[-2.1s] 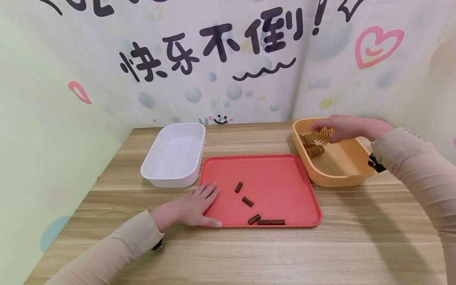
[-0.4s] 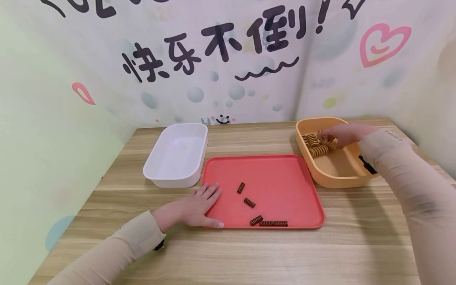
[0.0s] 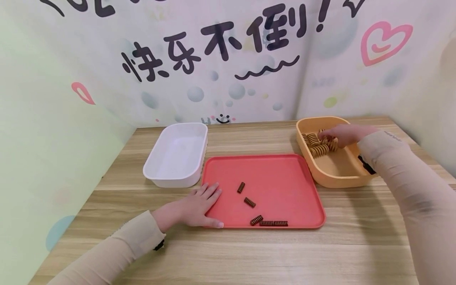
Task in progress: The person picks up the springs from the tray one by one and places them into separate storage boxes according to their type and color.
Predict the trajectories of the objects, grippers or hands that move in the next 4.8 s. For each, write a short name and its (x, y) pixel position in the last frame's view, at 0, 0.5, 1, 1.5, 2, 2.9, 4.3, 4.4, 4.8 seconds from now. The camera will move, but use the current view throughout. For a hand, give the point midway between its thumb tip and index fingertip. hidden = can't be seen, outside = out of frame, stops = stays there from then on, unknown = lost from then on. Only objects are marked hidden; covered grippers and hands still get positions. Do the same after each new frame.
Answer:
right hand: (328, 142) (328, 144) (327, 144) (326, 143) (325, 136) (306, 158) (305, 220) stops

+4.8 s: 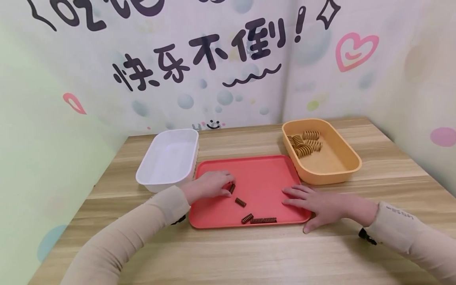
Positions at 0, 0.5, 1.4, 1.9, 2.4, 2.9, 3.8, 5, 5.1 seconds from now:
small brown spring: (232, 188) (224, 184) (207, 160) (196, 152) (189, 148) (187, 140) (189, 142) (186, 153) (185, 153)
left hand: (232, 191) (225, 185) (208, 163) (196, 154) (188, 151) (186, 142) (188, 146) (185, 153) (186, 153)

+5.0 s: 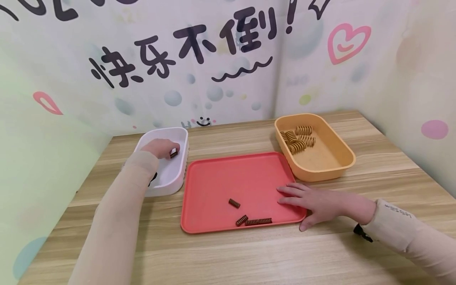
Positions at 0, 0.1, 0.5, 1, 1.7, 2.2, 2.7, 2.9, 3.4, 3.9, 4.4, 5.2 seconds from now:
left hand: (174, 153) (174, 153) (176, 148) (173, 144) (192, 141) (207, 154) (223, 172) (229, 180) (236, 199) (240, 210) (242, 218) (241, 221)

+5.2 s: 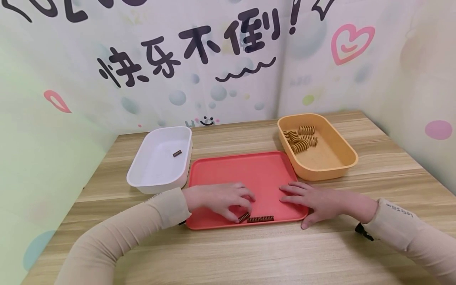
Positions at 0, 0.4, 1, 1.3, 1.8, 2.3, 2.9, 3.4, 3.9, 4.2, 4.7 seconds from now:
small brown spring: (244, 217) (242, 213) (238, 207) (235, 205) (234, 199) (226, 188) (210, 171) (200, 161) (192, 151) (186, 146) (182, 145)
left hand: (243, 218) (241, 215) (237, 209) (236, 206) (233, 201) (226, 189) (210, 173) (199, 162) (191, 153) (186, 148) (181, 147)

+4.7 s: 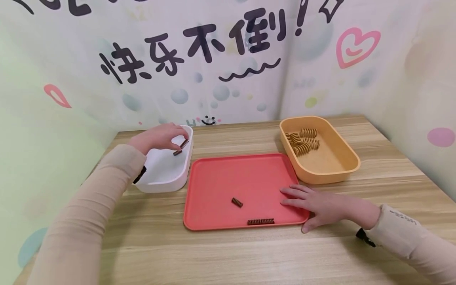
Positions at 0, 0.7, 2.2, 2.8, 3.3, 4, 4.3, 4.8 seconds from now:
small brown spring: (184, 144) (182, 149) (179, 152) stops
left hand: (183, 146) (181, 152) (179, 156) (175, 149) (185, 140) (208, 151) (218, 159) (230, 172)

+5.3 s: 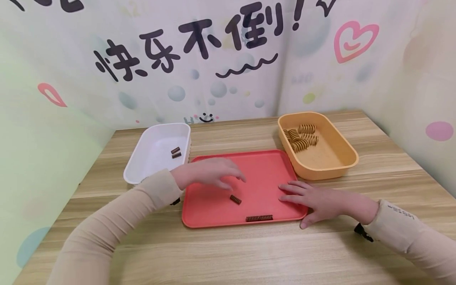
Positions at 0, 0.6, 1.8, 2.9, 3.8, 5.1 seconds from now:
small brown spring: (253, 219) (253, 219) (251, 219) (247, 216) (241, 204) (229, 182)
left hand: (238, 186) (248, 205) (250, 219) (247, 217) (241, 205) (228, 183)

